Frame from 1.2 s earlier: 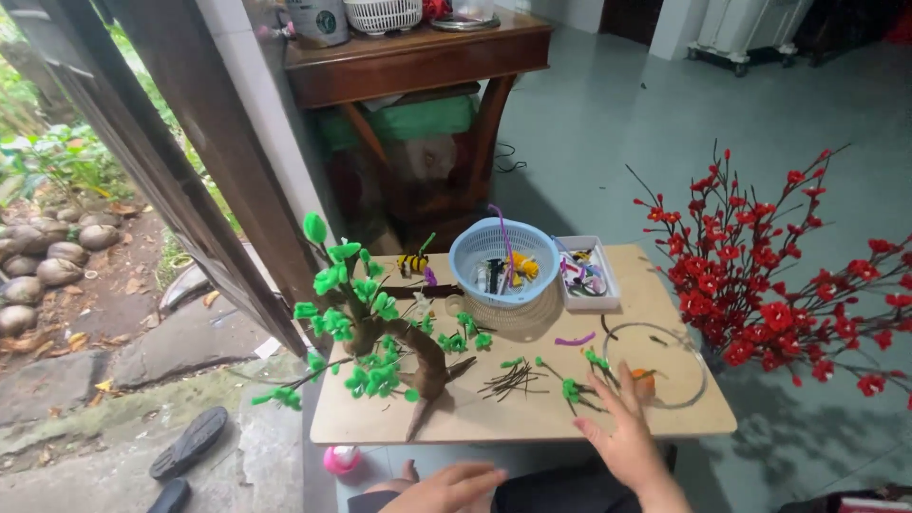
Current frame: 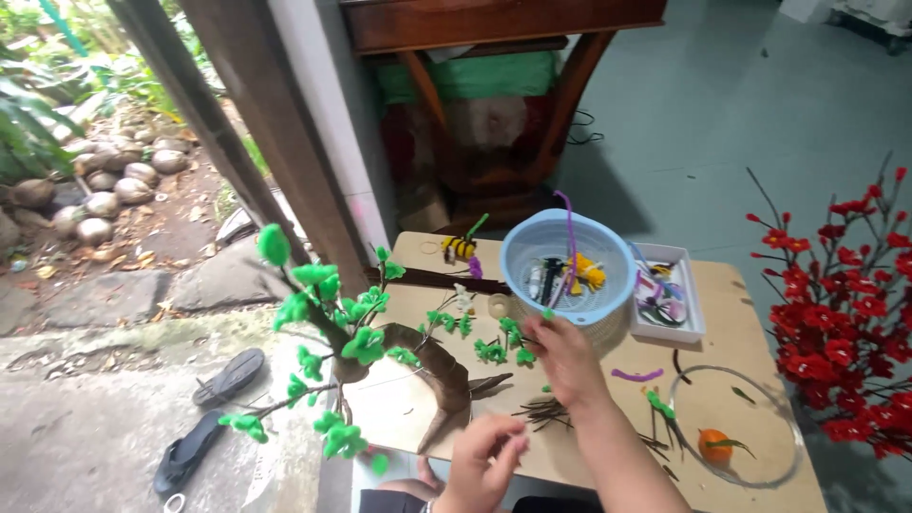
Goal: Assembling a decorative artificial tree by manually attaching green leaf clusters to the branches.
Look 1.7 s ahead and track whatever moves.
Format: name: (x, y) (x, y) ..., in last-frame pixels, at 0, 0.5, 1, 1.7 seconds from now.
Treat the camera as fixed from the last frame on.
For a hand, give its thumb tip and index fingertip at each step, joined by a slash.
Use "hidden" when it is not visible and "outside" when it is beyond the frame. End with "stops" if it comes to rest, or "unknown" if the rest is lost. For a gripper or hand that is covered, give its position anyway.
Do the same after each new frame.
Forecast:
artificial tree with brown trunk and green leaves: (388, 339) (297, 375) (413, 375) (413, 416)
small green leaf sprig on wire stem: (546, 316) (394, 352) (512, 356) (532, 368)
left hand: (522, 443)/(523, 428) (368, 381)/(345, 359) (476, 399)/(464, 381) (480, 415)/(461, 414)
right hand: (540, 331)/(534, 320) (396, 367)/(393, 366) (511, 370)/(504, 355) (518, 373)/(514, 363)

